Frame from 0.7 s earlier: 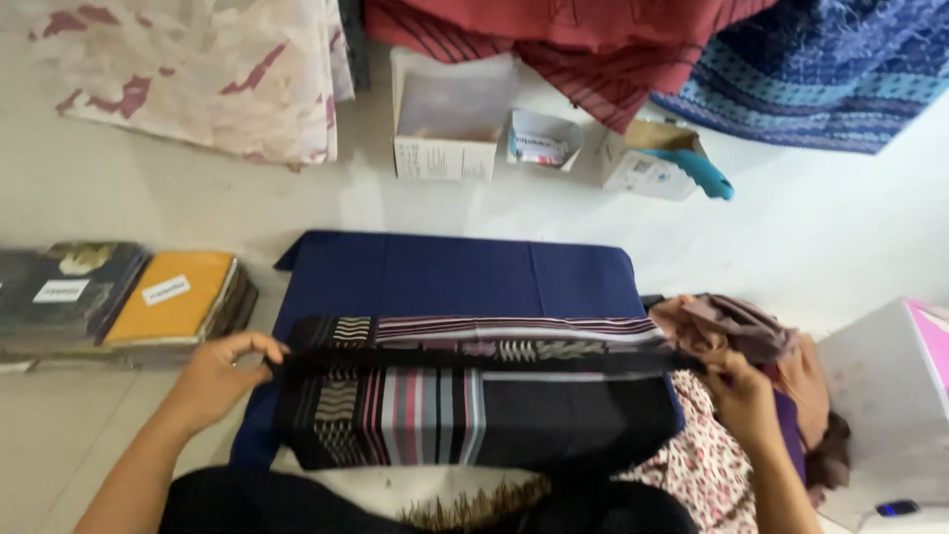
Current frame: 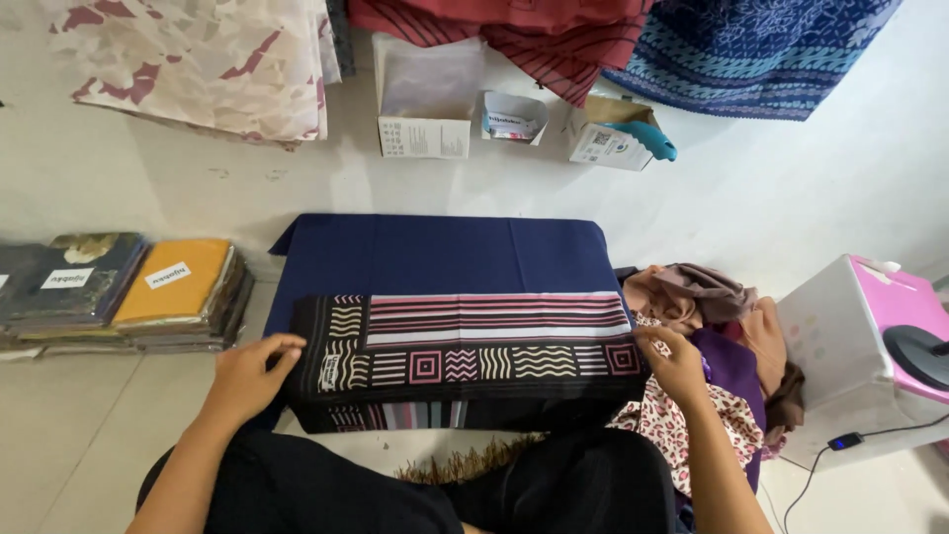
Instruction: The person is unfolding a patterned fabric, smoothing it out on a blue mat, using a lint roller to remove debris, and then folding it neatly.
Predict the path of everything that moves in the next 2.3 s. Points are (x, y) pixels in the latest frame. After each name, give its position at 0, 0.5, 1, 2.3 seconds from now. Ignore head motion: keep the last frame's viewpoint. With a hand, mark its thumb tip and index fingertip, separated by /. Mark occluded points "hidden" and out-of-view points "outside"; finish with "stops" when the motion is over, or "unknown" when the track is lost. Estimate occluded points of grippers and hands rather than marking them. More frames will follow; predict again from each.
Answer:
black patterned fabric with pink stripes: (467, 363) (465, 362) (463, 360) (459, 295)
left hand: (293, 352)/(301, 347) (315, 301)/(315, 292) (291, 295)/(287, 291) (368, 216)/(358, 193)
right hand: (639, 345)/(633, 332) (606, 301)/(610, 292) (635, 309)/(636, 306) (544, 235)/(555, 213)

